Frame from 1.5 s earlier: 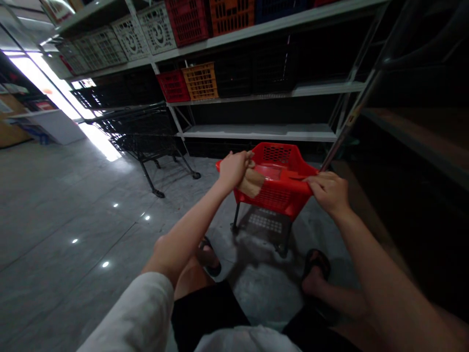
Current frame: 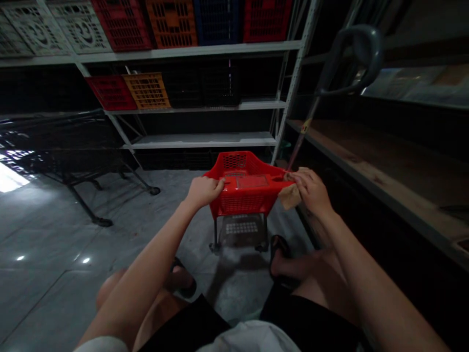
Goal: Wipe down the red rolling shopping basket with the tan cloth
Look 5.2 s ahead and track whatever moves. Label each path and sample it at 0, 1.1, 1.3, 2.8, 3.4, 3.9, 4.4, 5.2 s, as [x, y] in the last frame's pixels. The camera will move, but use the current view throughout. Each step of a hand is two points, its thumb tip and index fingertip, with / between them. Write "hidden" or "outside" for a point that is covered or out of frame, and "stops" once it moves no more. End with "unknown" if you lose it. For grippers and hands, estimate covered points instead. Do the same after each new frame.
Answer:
red rolling shopping basket: [245, 186] [250, 180] [252, 183] [232, 190] [236, 184] [235, 187] [237, 186] [242, 180]
tan cloth: [291, 194] [267, 196] [297, 172] [249, 189] [244, 185] [292, 182] [278, 178] [271, 206]
left hand: [224, 180]/[215, 190] [253, 186]/[253, 193] [238, 180]/[243, 189] [234, 197]/[230, 200] [221, 202]/[213, 204] [210, 204]/[208, 211] [216, 203]/[212, 209] [220, 199]/[215, 206]
right hand: [290, 179]/[284, 176] [264, 180]/[255, 177] [296, 163]/[287, 165] [249, 195]/[247, 192] [242, 188]/[239, 189] [289, 171]/[289, 171] [264, 191]/[270, 179] [266, 200]/[265, 189]

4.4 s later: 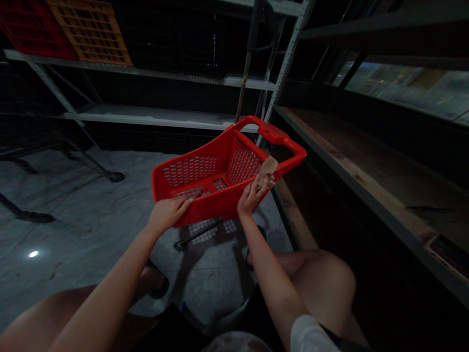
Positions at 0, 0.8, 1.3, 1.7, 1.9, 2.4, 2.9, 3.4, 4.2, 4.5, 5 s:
red rolling shopping basket: [218, 180] [224, 173] [226, 163] [224, 160] [222, 165] [216, 161] [201, 160] [192, 158] [195, 171] [200, 162] [199, 156]
tan cloth: [267, 172] [255, 201] [255, 165] [245, 175] [268, 154] [203, 231] [223, 166] [188, 197] [210, 186] [214, 185] [220, 182]
left hand: [191, 200]/[187, 206] [197, 196]/[191, 202] [211, 187]/[203, 192] [224, 188]/[214, 194] [228, 197]/[218, 200] [198, 197]/[195, 200] [186, 200]/[185, 207] [182, 201]/[183, 208] [188, 222]/[188, 227] [189, 211]/[189, 218] [205, 199]/[205, 202]
right hand: [250, 187]/[258, 173] [250, 195]/[250, 182] [248, 172]/[249, 166] [243, 179]/[248, 173] [259, 163]/[264, 155] [207, 212]/[198, 202] [223, 157]/[217, 160] [189, 189]/[189, 194] [206, 181]/[209, 190] [188, 210]/[190, 216] [214, 170]/[218, 179]

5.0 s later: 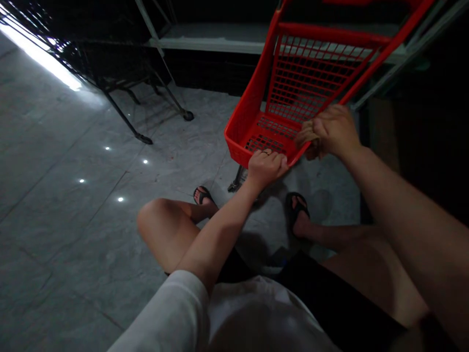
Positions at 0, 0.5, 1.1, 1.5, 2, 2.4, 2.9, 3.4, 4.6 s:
red rolling shopping basket: [297, 93] [297, 100] [305, 109] [310, 103] [309, 107] [305, 111] [286, 116] [273, 124] [283, 123]
tan cloth: [311, 140] [275, 171] [331, 114] [280, 174] [283, 172] [285, 170] [303, 144] [279, 178] [280, 191]
left hand: [285, 158]/[279, 162] [267, 167]/[264, 174] [285, 151]/[283, 157] [306, 138]/[311, 135] [307, 139]/[314, 137] [300, 152]/[304, 147] [292, 148]/[296, 142] [285, 150]/[287, 145] [304, 148]/[304, 141]
right hand: [311, 120]/[309, 135] [282, 155]/[271, 163] [334, 114]/[327, 122] [277, 175]/[276, 183] [303, 153]/[299, 162] [308, 154]/[294, 165] [307, 132]/[305, 136] [278, 171]/[280, 165] [278, 188]/[283, 178]

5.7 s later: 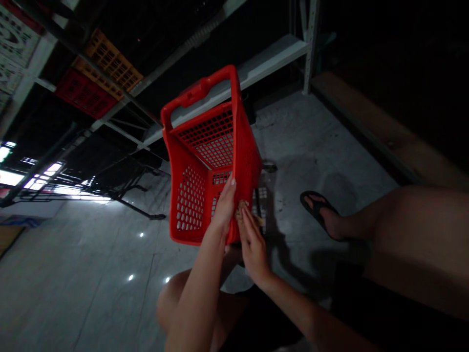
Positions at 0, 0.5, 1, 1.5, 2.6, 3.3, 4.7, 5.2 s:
red rolling shopping basket: [213, 164] [206, 161] [204, 148] [199, 156] [208, 163] [206, 151] [222, 151] [230, 148]
tan cloth: [245, 215] [243, 175] [240, 177] [230, 213] [258, 212] [239, 191] [256, 212] [271, 203]
left hand: [235, 180]/[238, 171] [223, 190]/[226, 179] [220, 173]/[222, 164] [217, 171]/[219, 162] [218, 210]/[216, 219] [246, 205]/[229, 176] [260, 207]/[261, 200] [272, 214]/[276, 203]
right hand: [242, 226]/[243, 206] [245, 163]/[243, 156] [239, 175]/[239, 168] [227, 207]/[229, 201] [257, 210]/[248, 202] [234, 190]/[230, 171] [279, 180]/[285, 189] [280, 193]/[292, 201]

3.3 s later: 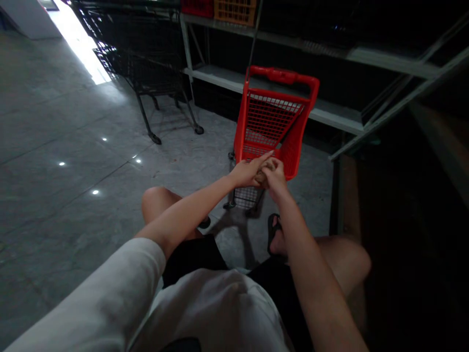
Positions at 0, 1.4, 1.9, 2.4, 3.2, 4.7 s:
red rolling shopping basket: [273, 129] [275, 139] [280, 142] [285, 146] [279, 147] [280, 156]
tan cloth: [265, 171] [266, 190] [279, 192] [274, 145] [267, 137] [262, 191]
left hand: [260, 182]/[269, 156] [274, 189]/[274, 186] [274, 198]/[283, 194] [272, 142]/[279, 142] [261, 138]/[266, 126] [266, 210]/[263, 189]
right hand: [264, 167]/[269, 155] [293, 185]/[288, 194] [284, 193]/[284, 204] [287, 196]/[284, 204] [275, 139]/[262, 138] [274, 148]/[258, 145]

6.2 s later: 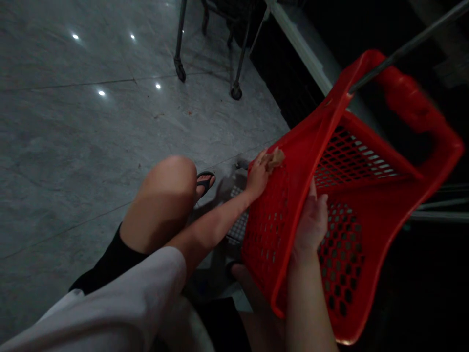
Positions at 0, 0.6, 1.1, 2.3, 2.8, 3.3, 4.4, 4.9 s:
red rolling shopping basket: [330, 200] [327, 209] [329, 207] [337, 217] [339, 196] [331, 168] [344, 192] [335, 219]
tan cloth: [274, 159] [326, 126] hidden [270, 223] [266, 190] [243, 193] [246, 220] [294, 214]
left hand: [268, 169]/[277, 154] [317, 132]/[349, 118] unknown
right hand: [326, 193]/[308, 172] [325, 193]/[308, 174] [322, 192]/[307, 173] [296, 229]/[298, 206] [287, 201]/[291, 180] [298, 160]/[296, 144] [287, 234]/[278, 235] [283, 266]/[276, 270]

